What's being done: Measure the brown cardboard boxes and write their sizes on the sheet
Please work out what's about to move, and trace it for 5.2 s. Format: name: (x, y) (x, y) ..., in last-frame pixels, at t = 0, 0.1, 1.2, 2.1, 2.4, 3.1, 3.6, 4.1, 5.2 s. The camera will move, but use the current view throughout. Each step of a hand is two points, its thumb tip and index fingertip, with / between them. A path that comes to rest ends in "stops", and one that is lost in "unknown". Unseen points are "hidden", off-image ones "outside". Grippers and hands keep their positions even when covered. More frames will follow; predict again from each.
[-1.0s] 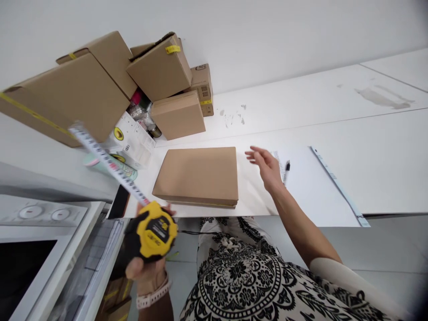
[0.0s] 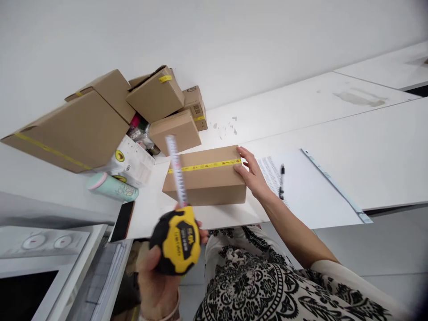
yellow and black tape measure: (176, 241) (194, 241) (226, 232) (217, 222) (194, 178) (183, 172) stops
pen with black cap: (282, 182) (282, 182) (282, 182) (282, 182) (282, 182) (310, 170) (313, 175) (317, 169) (311, 176)
left hand: (156, 242)/(175, 212) (177, 237)/(196, 213) (218, 221)/(233, 213) (229, 235)/(202, 185) (207, 187)/(186, 153) (265, 213)/(280, 185) (307, 221)/(293, 193) (308, 221)/(293, 194) (304, 216)/(290, 192)
right hand: (235, 164)/(235, 147) (235, 161)/(235, 145) (218, 147)/(223, 149) (223, 162)/(219, 168) (266, 156)/(262, 158) (298, 160)/(289, 155) (293, 168)/(286, 170) (287, 173)/(293, 177) (285, 180)/(292, 183)

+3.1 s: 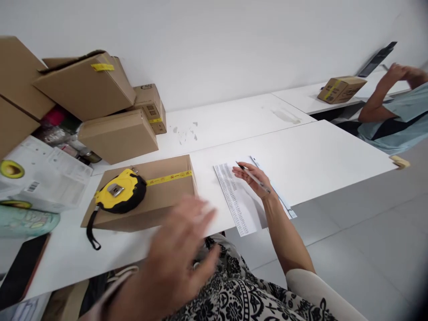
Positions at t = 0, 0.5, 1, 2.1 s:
left hand: (209, 238)/(219, 208) (255, 224)/(244, 198) (255, 224)/(244, 200) (252, 220)/(242, 198)
right hand: (245, 169)/(239, 164) (243, 176)/(238, 178) (238, 181)/(243, 184) (238, 187)/(243, 190)

